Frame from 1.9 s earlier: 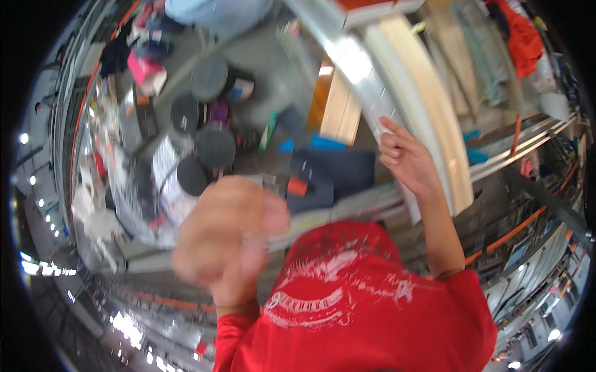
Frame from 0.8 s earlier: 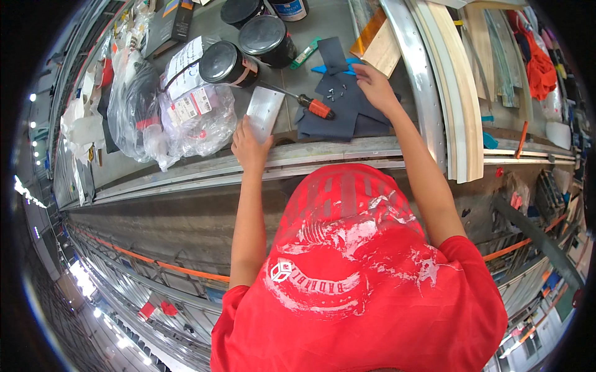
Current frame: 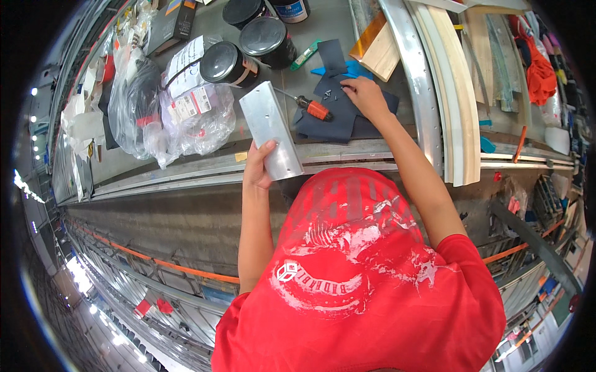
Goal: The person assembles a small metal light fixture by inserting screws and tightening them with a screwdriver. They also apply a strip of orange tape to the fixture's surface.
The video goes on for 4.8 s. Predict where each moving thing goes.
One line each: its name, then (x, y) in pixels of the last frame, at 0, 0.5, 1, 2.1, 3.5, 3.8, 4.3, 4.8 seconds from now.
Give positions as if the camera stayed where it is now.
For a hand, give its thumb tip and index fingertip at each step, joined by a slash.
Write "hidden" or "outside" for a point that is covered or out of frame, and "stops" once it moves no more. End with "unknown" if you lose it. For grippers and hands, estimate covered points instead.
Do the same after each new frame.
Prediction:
ribbed aluminum fixture housing: (271, 130) (277, 119) (258, 140) (248, 166) (288, 105) (294, 107) (299, 109) (305, 112)
small silver screw: (342, 86) (332, 93) (286, 116) hidden (299, 91) (305, 91) (307, 90) (312, 97)
left hand: (270, 143)/(272, 127) (280, 124)/(268, 109) (262, 116)/(270, 122) (249, 136)/(261, 144) (296, 109)/(282, 94) (303, 112)/(290, 100) (306, 110)/(295, 99) (310, 114)/(300, 100)
right hand: (347, 89)/(344, 83) (338, 93)/(333, 88) (296, 119)/(290, 111) (261, 149)/(261, 138) (309, 97)/(310, 89) (312, 98)/(314, 91) (317, 101)/(317, 92) (322, 100)/(323, 92)

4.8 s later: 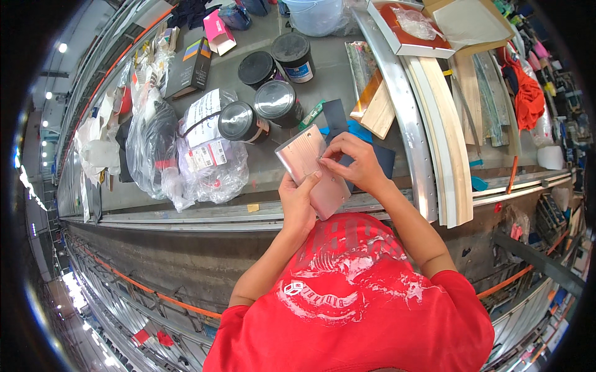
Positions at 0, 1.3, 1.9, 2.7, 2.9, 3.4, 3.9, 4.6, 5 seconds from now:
ribbed aluminum fixture housing: (313, 172) (317, 173) stops
small silver screw: (319, 159) (325, 161) (326, 162) (332, 163) stops
left hand: (317, 174)/(309, 161) (321, 176)/(315, 162) (325, 177)/(318, 163) (328, 179)/(320, 163) stops
right hand: (327, 162)/(328, 155) (331, 166)/(332, 159) (336, 165)/(335, 158) (338, 167)/(340, 161) stops

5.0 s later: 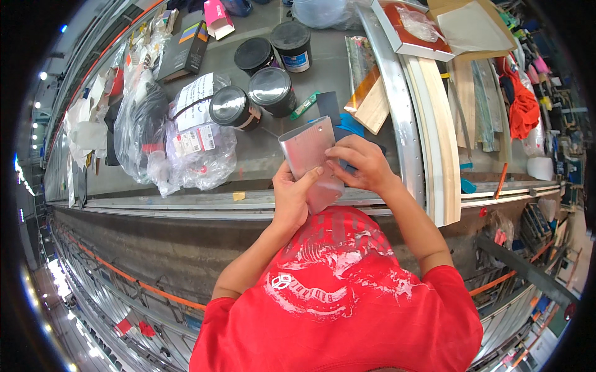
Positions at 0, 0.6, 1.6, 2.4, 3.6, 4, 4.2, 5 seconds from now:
ribbed aluminum fixture housing: (312, 164) (309, 159) (282, 169) (269, 190) (274, 177) (260, 155) (275, 155) (282, 170)
left hand: (321, 170)/(314, 156) (317, 166)/(307, 151) (267, 158)/(266, 146) (244, 160)/(262, 143) (258, 149)/(269, 133) (247, 146)/(244, 121) (265, 142)/(260, 123) (274, 156)/(270, 146)
right hand: (330, 162)/(336, 154) (323, 155)/(332, 150) (326, 143)/(326, 140) (311, 139)/(307, 132) (279, 134)/(270, 132) (263, 124)/(255, 118) (278, 121)/(270, 115) (325, 150)/(325, 146)

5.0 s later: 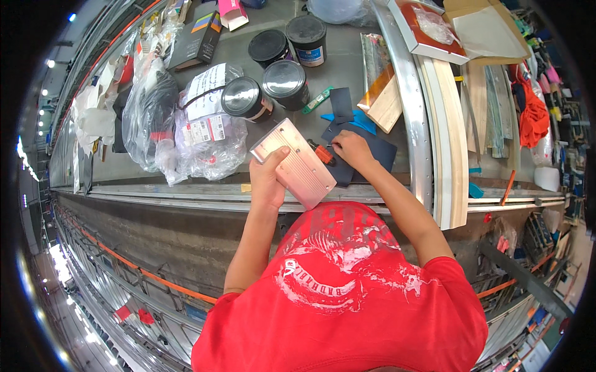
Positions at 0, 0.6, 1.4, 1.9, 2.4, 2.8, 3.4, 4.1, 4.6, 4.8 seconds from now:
ribbed aluminum fixture housing: (293, 164) (300, 152) (321, 166) (318, 143) (315, 142) (313, 142) (314, 140) (323, 145) (317, 158) (323, 164)
small silver screw: hidden (303, 128) (340, 151) hidden hidden hidden hidden hidden (336, 148) (345, 151)
left hand: (286, 149)/(282, 140) (305, 147)/(298, 129) (329, 167)/(317, 137) (327, 160)/(312, 129) (324, 155)/(313, 121) (325, 155)/(312, 122) (326, 154)/(310, 120) (332, 158)/(326, 131) (330, 168)/(320, 137) (332, 173)/(326, 140)
right hand: (336, 145)/(336, 142) (312, 132)/(313, 123) (333, 152)/(344, 143) (336, 134)/(341, 128) (337, 128)/(340, 122) (340, 127)/(340, 122) (337, 130)/(338, 124) (339, 139)/(347, 130) (339, 149)/(344, 143) (345, 153)/(350, 149)

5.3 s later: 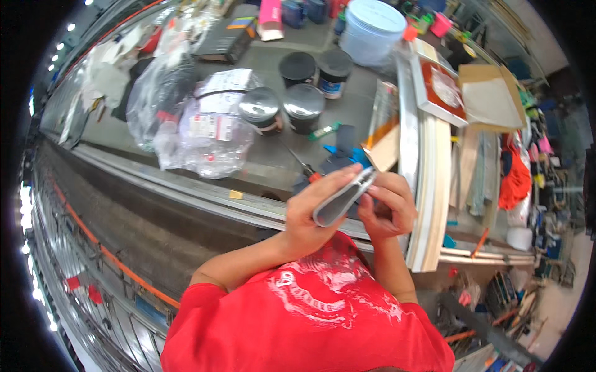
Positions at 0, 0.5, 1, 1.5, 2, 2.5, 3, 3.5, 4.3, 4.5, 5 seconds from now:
ribbed aluminum fixture housing: (343, 198) (346, 188) (349, 180) (343, 178) (343, 179) (342, 175) (329, 182) (334, 187) (335, 191) stops
small silver screw: hidden hidden hidden hidden hidden hidden (352, 176) (358, 168) (354, 162) (349, 160) (346, 161)
left hand: (348, 207)/(354, 176) (352, 198)/(356, 168) (354, 196)/(358, 165) (351, 193)/(353, 163) (349, 194)/(349, 163) (346, 188)/(345, 159) (336, 190)/(339, 162) (343, 193)/(342, 168) (339, 180)/(336, 161) (337, 181)/(333, 162) (334, 183)/(329, 159)
right hand: (363, 193)/(374, 189) (368, 181)/(374, 182) (369, 183)/(376, 180) (365, 181)/(371, 177) (362, 178)/(372, 175) (357, 176)/(367, 172) (352, 181)/(363, 176) (360, 175)/(369, 172) (362, 168)/(368, 162) (358, 168)/(364, 163) (351, 171)/(359, 165)

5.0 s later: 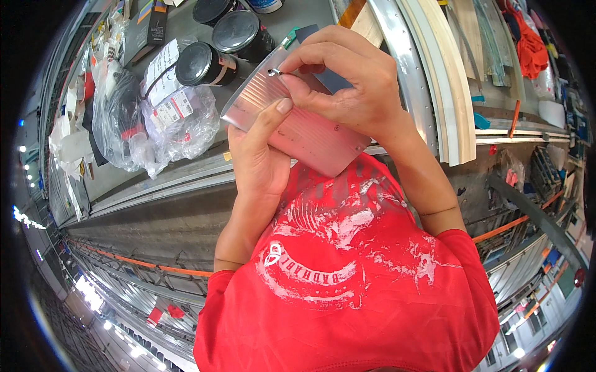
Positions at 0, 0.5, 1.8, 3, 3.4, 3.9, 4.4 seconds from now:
ribbed aluminum fixture housing: (292, 115) (266, 102) (305, 115) (283, 116) (282, 115) (292, 117) (247, 128)
left hand: (283, 104)/(270, 77) (285, 106)/(257, 82) (315, 110)/(298, 80) (286, 109)/(273, 84) (289, 107)/(275, 83) (295, 105)/(283, 82) (217, 109)/(223, 100)
right hand: (291, 79)/(295, 67) (291, 85)/(295, 75) (337, 86)/(326, 102) (308, 97)/(307, 100) (308, 99)/(307, 103) (315, 100)/(312, 115) (322, 85)/(322, 82)

